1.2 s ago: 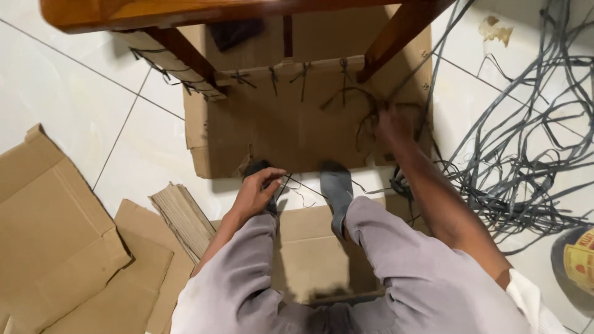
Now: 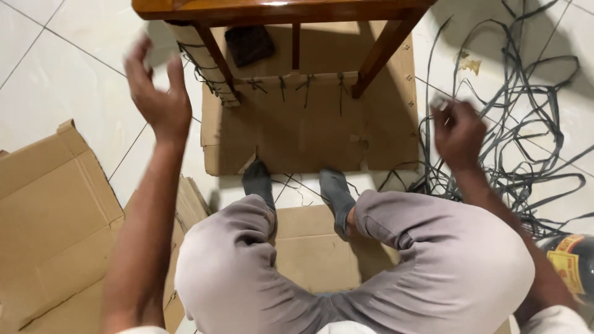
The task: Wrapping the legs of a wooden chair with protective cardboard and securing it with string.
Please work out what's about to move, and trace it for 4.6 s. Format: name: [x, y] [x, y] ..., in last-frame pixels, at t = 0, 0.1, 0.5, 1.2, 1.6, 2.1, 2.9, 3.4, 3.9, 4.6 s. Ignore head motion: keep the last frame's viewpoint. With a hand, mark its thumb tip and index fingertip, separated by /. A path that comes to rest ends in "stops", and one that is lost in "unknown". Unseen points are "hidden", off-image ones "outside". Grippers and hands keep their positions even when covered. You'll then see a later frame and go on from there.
wooden chair: [283, 28] [283, 28] [288, 23] [285, 26] [278, 28] [299, 26] [295, 22] [296, 20] [307, 26] [304, 24]
large flat cardboard mat: [311, 116] [311, 116] [311, 116] [291, 107] [284, 108] [286, 108] [285, 105] [284, 96] [287, 94] [285, 82]
small metal cutter: [440, 104] [436, 93] [425, 61] outside outside [365, 34] [341, 21] [313, 16] hidden hidden
dark folded cloth: [249, 45] [249, 45] [249, 45] [242, 45] [236, 42] [245, 42] hidden hidden hidden [239, 25]
left hand: [179, 56]/[149, 37] [163, 6]/outside outside outside outside unknown
right hand: [433, 108]/[443, 113] [465, 28]/[470, 31] outside outside outside [354, 41]/[374, 22] [328, 25]/[354, 3] [308, 31]/outside [286, 55]/[309, 22] [272, 102]/[271, 106]

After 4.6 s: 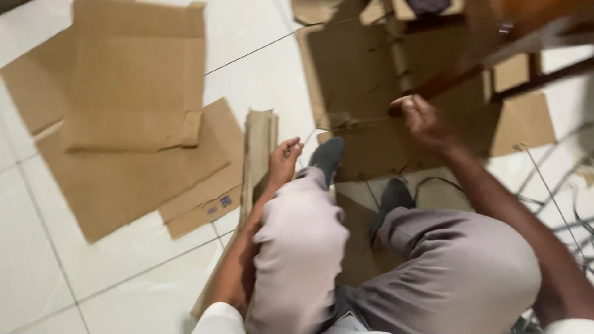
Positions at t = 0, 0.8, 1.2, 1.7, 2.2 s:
folded cardboard strip: [258, 162] [234, 166] [226, 169] [204, 150] [237, 63]
small metal cutter: hidden [310, 117] [328, 119] [346, 120] [370, 107]
left hand: [297, 148]/[298, 141] [251, 184]/[230, 176] [252, 184]/[221, 174] [217, 167]/[220, 171] [270, 114]/[267, 97]
right hand: [404, 105]/[397, 107] [323, 120]/[329, 119] [340, 124]/[347, 124] [360, 127]/[363, 126] [359, 126]/[359, 114]

